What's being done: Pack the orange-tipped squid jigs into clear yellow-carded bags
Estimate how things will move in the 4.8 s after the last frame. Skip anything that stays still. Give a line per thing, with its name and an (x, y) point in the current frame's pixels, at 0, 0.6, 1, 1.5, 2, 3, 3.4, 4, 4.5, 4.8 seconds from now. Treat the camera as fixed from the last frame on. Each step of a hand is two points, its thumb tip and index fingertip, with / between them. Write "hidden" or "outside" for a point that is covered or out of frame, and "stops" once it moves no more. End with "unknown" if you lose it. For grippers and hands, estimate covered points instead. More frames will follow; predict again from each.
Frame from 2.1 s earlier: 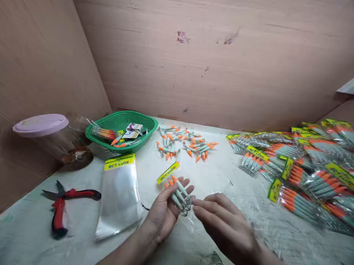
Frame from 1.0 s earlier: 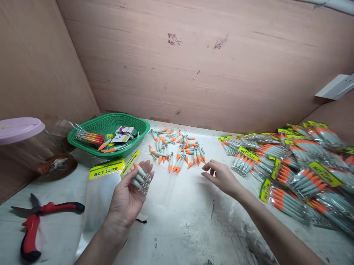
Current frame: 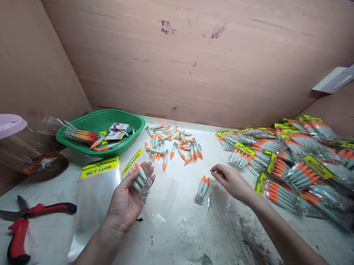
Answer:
clear yellow-carded bag of squid jigs: (139, 179) (148, 186) (150, 186) (150, 186) (158, 190) (166, 195) (170, 197) (176, 205) (189, 225) (189, 224)
pair of orange-tipped squid jigs: (202, 189) (205, 193) (227, 209) (229, 211) (214, 209) (183, 204) (181, 201) (186, 204) (196, 225) (195, 223)
left hand: (139, 172)/(143, 164) (149, 177)/(153, 170) (150, 178)/(153, 171) (152, 178)/(155, 172) (162, 182)/(164, 176) (167, 188)/(171, 183) (169, 189)/(174, 185) (182, 201)/(183, 197) (185, 251)/(171, 235) outside/(172, 239)
right hand: (214, 173)/(211, 176) (211, 210)/(208, 203) (258, 221)/(244, 214) (259, 225)/(250, 223) unknown

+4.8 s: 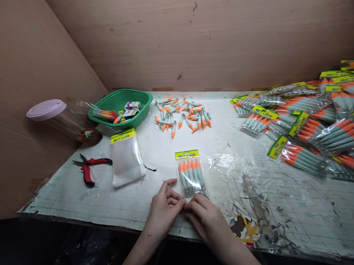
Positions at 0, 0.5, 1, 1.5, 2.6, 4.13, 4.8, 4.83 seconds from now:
clear yellow-carded bag of squid jigs: (191, 174) (191, 175) (190, 175) (191, 176) (192, 179) (273, 139) stops
clear yellow-carded bag: (127, 158) (127, 158) (127, 158) (127, 158) (127, 158) hidden (95, 154) (86, 151)
clear adhesive backing strip: hidden hidden (188, 203) (225, 203) hidden hidden hidden hidden
left hand: (186, 200)/(178, 183) (185, 199)/(176, 182) (184, 198)/(176, 178) (182, 197)/(176, 180) (180, 196)/(181, 202) unknown
right hand: (191, 212)/(186, 215) (195, 212)/(193, 220) (186, 209)/(186, 214) (245, 195)/(242, 197) (208, 192)/(207, 199) unknown

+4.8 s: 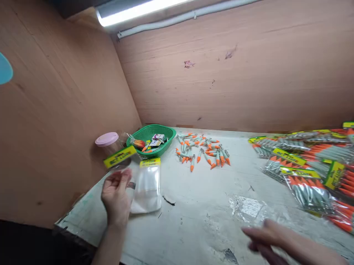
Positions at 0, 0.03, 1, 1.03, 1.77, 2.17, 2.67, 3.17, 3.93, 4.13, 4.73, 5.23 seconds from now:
clear yellow-carded bag: (125, 177) (120, 173) (180, 173) (182, 175) (189, 182) (194, 183) (202, 181) (195, 182) (191, 183) (194, 186) (191, 184) (197, 184)
orange-tipped squid jig: hidden hidden (202, 194) (203, 195) (209, 198) (200, 189) (197, 179) (188, 180) (186, 181) (189, 183) (186, 181) (192, 184)
orange-tipped squid jig: hidden hidden hidden hidden hidden hidden hidden hidden (236, 176) (232, 186) (228, 189) (197, 182)
left hand: (127, 171)/(121, 173) (125, 169)/(118, 171) (178, 168)/(176, 161) (180, 169)/(178, 162) (195, 175)/(192, 172) (193, 173)/(199, 175) (201, 183)/(207, 180) (191, 176)/(194, 172) (187, 174)/(190, 172) (189, 176)/(193, 174) (188, 174)/(191, 173) (193, 176)/(198, 177)

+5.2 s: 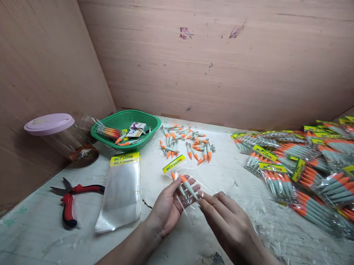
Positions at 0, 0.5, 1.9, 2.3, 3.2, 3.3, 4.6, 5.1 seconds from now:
clear yellow-carded bag: (185, 185) (182, 187) (166, 174) (165, 173) (163, 173) (160, 173) (163, 172) (178, 181)
orange-tipped squid jig: (180, 187) (176, 185) (161, 173) (161, 173) (159, 173) (156, 173) (158, 173) (174, 184)
orange-tipped squid jig: (189, 187) (180, 183) (165, 171) (164, 171) (163, 170) (160, 170) (163, 171) (178, 183)
orange-tipped squid jig: hidden hidden (193, 174) (193, 174) (193, 174) (193, 174) (206, 207) (191, 185)
left hand: (182, 177)/(188, 177) (179, 177)/(184, 176) (164, 169)/(168, 164) (164, 168)/(168, 164) (161, 167)/(165, 163) (159, 166)/(163, 162) (162, 165)/(164, 160) (181, 177)/(187, 174)
right hand: (208, 211)/(197, 201) (213, 167)/(212, 169) (230, 182)/(226, 182) (224, 187)/(224, 188) (233, 191)/(232, 190) (222, 187)/(219, 182) (227, 241)/(222, 233) (210, 207)/(200, 200)

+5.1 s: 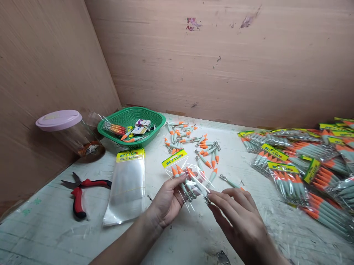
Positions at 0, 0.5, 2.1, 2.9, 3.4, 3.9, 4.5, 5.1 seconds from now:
clear yellow-carded bag: (184, 179) (188, 182) (185, 182) (187, 181) (180, 176) (183, 178) (189, 182) (197, 191)
orange-tipped squid jig: (179, 182) (184, 186) (179, 183) (180, 185) (174, 180) (178, 183) (181, 186) (188, 195)
orange-tipped squid jig: (184, 181) (188, 183) (184, 183) (184, 182) (178, 178) (182, 181) (186, 184) (193, 193)
orange-tipped squid jig: (198, 183) (192, 178) (189, 178) (188, 179) (182, 175) (186, 178) (190, 181) (199, 190)
orange-tipped squid jig: (231, 183) (231, 183) (216, 213) (193, 175) (186, 171) (190, 174) (194, 178) (204, 187)
orange-tipped squid jig: (212, 177) (212, 177) (212, 177) (212, 177) (215, 176) (211, 197) (207, 187) (209, 186)
left hand: (187, 175)/(192, 172) (189, 179)/(194, 175) (186, 175)/(191, 173) (185, 174)/(192, 172) (183, 171)/(184, 168) (189, 176)/(192, 172) (195, 181)/(197, 177) (205, 192)/(205, 187)
right hand: (217, 206)/(206, 199) (223, 202)/(214, 196) (239, 245)/(238, 242) (223, 181)/(224, 180) (216, 189)/(214, 186) (226, 222)/(212, 204) (223, 210)/(218, 207) (226, 214)/(222, 214)

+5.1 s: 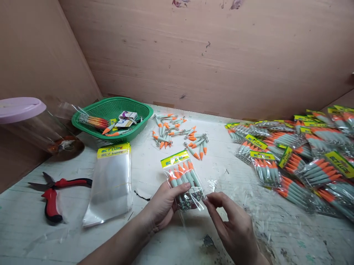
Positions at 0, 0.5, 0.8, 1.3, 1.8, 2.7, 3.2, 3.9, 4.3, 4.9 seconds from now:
clear yellow-carded bag: (184, 183) (191, 198) (192, 197) (190, 198) (190, 197) (197, 230) (203, 233) (205, 233) (270, 159) (265, 151)
orange-tipped squid jig: (175, 187) (178, 192) (180, 195) (182, 200) (181, 199) (185, 233) (195, 239) (193, 228) hidden hidden
orange-tipped squid jig: (180, 185) (183, 191) (184, 194) (187, 199) (186, 199) (191, 233) (200, 236) (199, 231) hidden hidden
orange-tipped squid jig: (185, 182) (188, 189) (189, 192) (191, 198) (190, 198) (197, 232) (205, 234) (205, 234) hidden hidden
orange-tipped squid jig: (190, 179) (192, 187) (194, 191) (196, 198) (195, 197) (203, 232) (210, 231) (210, 234) hidden hidden
orange-tipped squid jig: (195, 177) (197, 186) (198, 190) (200, 197) (199, 197) (208, 231) (214, 229) (215, 234) hidden hidden
left hand: (192, 183)/(192, 178) (194, 236)/(199, 192) (191, 228)/(198, 192) (184, 235)/(173, 209) (178, 232)/(175, 213) outside (179, 251)/(180, 256) (199, 237)/(187, 247) unknown
right hand: (211, 202)/(207, 203) (212, 227)/(209, 233) (213, 227)/(209, 231) (190, 249)/(186, 255) (270, 213)/(265, 213) outside (226, 252)/outside (246, 242)/(241, 229) (277, 167)/(284, 156) (247, 165)/(248, 155)

